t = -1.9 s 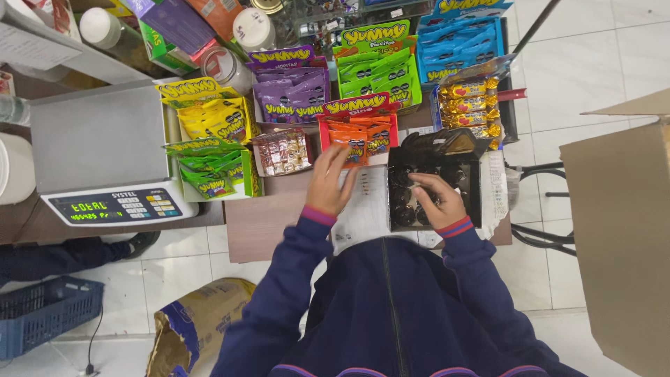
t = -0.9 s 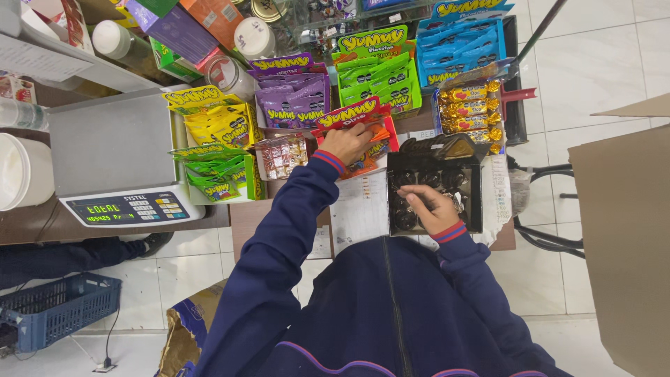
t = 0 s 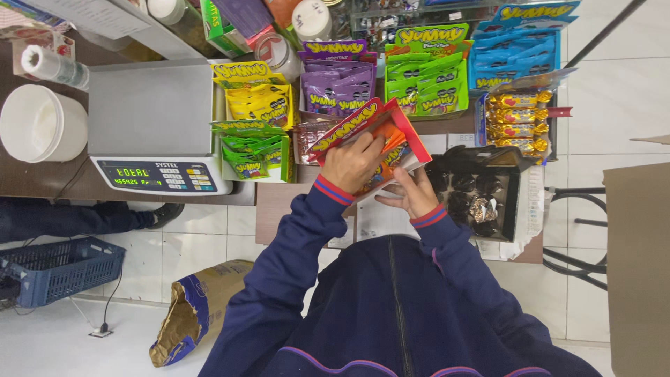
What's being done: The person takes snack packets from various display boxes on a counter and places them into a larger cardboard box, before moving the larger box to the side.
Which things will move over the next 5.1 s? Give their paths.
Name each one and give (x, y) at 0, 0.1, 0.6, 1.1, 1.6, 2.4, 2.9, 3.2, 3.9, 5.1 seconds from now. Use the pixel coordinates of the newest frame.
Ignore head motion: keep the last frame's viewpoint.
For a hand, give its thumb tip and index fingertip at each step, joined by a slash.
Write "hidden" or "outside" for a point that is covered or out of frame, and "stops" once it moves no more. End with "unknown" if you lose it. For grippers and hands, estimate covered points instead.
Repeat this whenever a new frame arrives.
red Yummy Dino display box: (375, 150) (366, 151) (332, 159) (347, 152) (441, 153) (457, 163) (407, 157) (431, 185) outside outside
bunch of orange snack packets: (384, 155) (377, 158) (349, 176) (321, 193) (289, 206) (367, 190) (355, 196) (363, 184) stops
left hand: (384, 151)/(383, 141) (379, 154)/(376, 143) (350, 161)/(344, 158) (318, 175)/(313, 180) (285, 188)/(282, 192) (369, 181)/(347, 158) (343, 216)/(323, 187) (345, 228)/(341, 209) (456, 235)/(459, 231) (505, 203)/(512, 189)
right hand: (397, 167)/(406, 154) (390, 171)/(399, 156) (381, 183)/(380, 167) (371, 187)/(379, 168) (460, 186)/(460, 170) (483, 197)/(472, 176) (438, 188)/(438, 171) (455, 216)/(451, 199) outside (514, 197)/(493, 170)

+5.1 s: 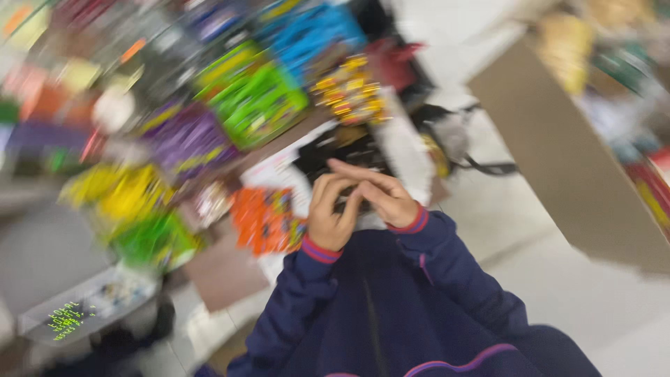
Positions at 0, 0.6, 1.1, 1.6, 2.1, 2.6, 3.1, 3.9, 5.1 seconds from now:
green Yummy display box: (155, 241) (155, 241) (176, 227) (158, 228) (155, 243) (150, 258) (234, 189) (372, 131) (346, 162)
bunch of green snack packets: (155, 243) (155, 243) (181, 223) (178, 228) (171, 242) (154, 260) (131, 264) (289, 145) (263, 171)
left hand: (361, 189)/(359, 175) (214, 266)/(207, 256) (197, 225)/(162, 216) (170, 227)/(166, 224) (164, 247)/(156, 241) (139, 277)/(139, 266) (87, 287)/(116, 289) (283, 143)/(279, 135) (290, 206)/(277, 169)
right hand: (364, 181)/(341, 163) (258, 259)/(255, 251) (255, 269)/(253, 263) (245, 271)/(250, 262) (185, 239)/(216, 212) (215, 250)/(213, 209) (274, 210)/(278, 177) (412, 171)/(414, 120) (381, 192)/(394, 167)

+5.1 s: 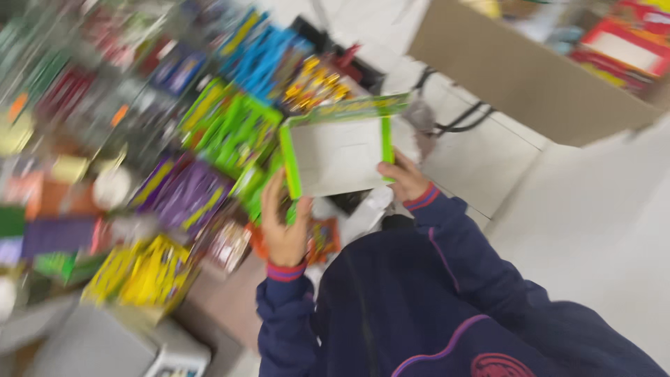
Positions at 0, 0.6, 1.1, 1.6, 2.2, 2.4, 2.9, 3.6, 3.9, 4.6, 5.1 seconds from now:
green Yummy display box: (337, 152) (633, 31) (656, 29) stops
yellow Yummy display box: (138, 274) (138, 274) (138, 274) (138, 274) (138, 274) (138, 274) (168, 258) (160, 265) (140, 279) (148, 306) (158, 304)
bunch of yellow snack packets: (152, 274) (152, 274) (152, 274) (152, 274) (152, 274) (152, 274) (178, 251) (177, 258) (154, 272) (162, 300) (134, 346)
left hand: (306, 198)/(281, 171) (384, 156)/(379, 139) (406, 135)/(409, 127) (328, 172)/(309, 151) (201, 274)/(186, 270) (177, 253)/(143, 258) (179, 234)/(153, 248) (175, 238)/(165, 255) (149, 258)/(141, 277) (162, 304)/(166, 308) (122, 345)/(122, 356)
right hand: (379, 167)/(379, 142) (652, 58)/(653, 66) (567, 71)/(601, 56) (334, 169)/(308, 147) (271, 290)/(256, 295) (270, 291)/(262, 297) (258, 280)/(258, 291) (260, 276)/(259, 283) (234, 280)/(230, 266) (191, 287)/(200, 266) (231, 258)/(213, 238)

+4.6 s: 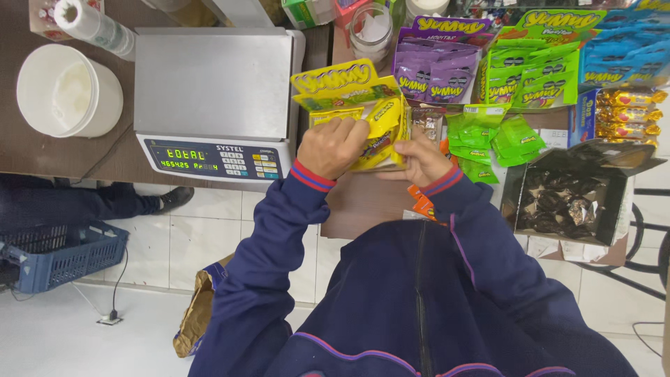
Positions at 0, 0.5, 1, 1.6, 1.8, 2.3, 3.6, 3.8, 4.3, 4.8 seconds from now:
yellow Yummy display box: (356, 117) (381, 131) (548, 137) (544, 172) (545, 168) (578, 172) (639, 223) outside outside outside
bunch of yellow snack packets: (372, 128) (373, 147) (333, 135) (361, 105) (364, 103) (345, 96) stops
left hand: (360, 128)/(358, 134) (356, 133)/(346, 141) (312, 109)/(315, 120) (347, 80)/(343, 89) (360, 77)/(339, 78) (357, 122)/(324, 100) (573, 210)/(568, 159) (613, 225)/(616, 181) (617, 230)/(618, 208) (581, 218)/(581, 198)
right hand: (394, 144)/(386, 130) (423, 157)/(417, 123) (569, 198)/(560, 138) (573, 224)/(573, 171) (572, 222)/(572, 170) (599, 227)/(582, 170) (643, 233)/(668, 217) outside outside (662, 205)/(646, 185)

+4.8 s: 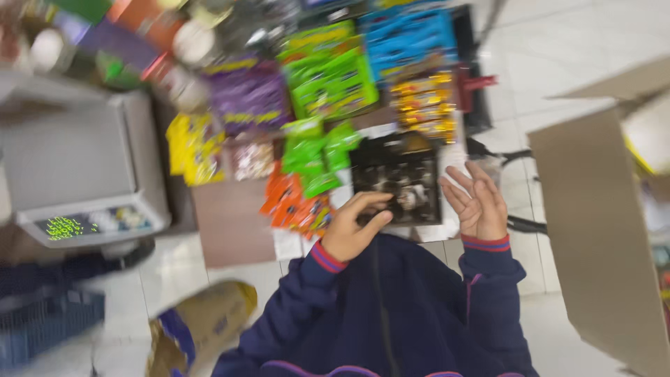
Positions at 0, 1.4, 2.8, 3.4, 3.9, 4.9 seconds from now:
purple Yummy Moritas display box: (247, 94) (247, 94) (247, 94) (247, 94) (247, 94) (243, 107)
bunch of purple snack packets: (231, 101) (257, 90) (232, 101) (160, 200) (215, 227) (224, 221)
bunch of purple snack packets: (265, 95) (281, 84) (286, 77) (314, 166) (252, 201) (256, 209)
left hand: (389, 214)/(388, 195) (253, 75)/(251, 65) (242, 101)/(226, 83) (185, 197)/(165, 186) (225, 219)/(210, 214) (215, 219)/(209, 207)
right hand: (476, 181)/(470, 163) (290, 96)/(275, 65) (273, 88)/(300, 55) (306, 183)/(320, 152) (238, 219)/(261, 183) (283, 113)/(303, 103)

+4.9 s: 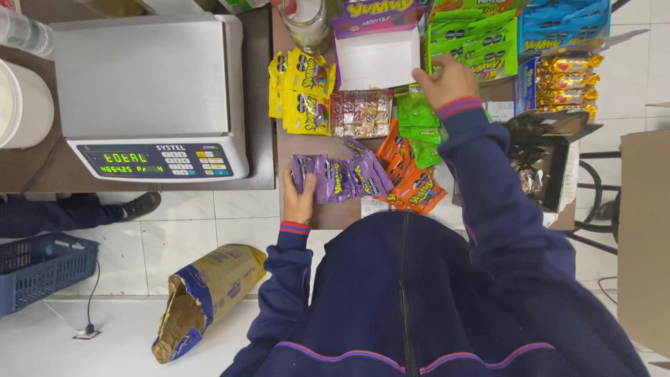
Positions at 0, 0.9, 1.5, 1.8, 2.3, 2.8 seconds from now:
purple Yummy Moritas display box: (378, 54) (415, 37) (539, 117) (581, 135) outside outside
bunch of purple snack packets: (322, 178) (338, 172) (326, 159) stops
left hand: (311, 175)/(296, 162) (361, 195)/(316, 153) (354, 196)/(299, 153) (334, 187)/(286, 158) (460, 174)/(443, 137) (561, 197)/(551, 201)
right hand: (416, 69)/(433, 63) (479, 34)/(476, 39) (591, 153)/(583, 165) (662, 187)/(643, 185) outside outside

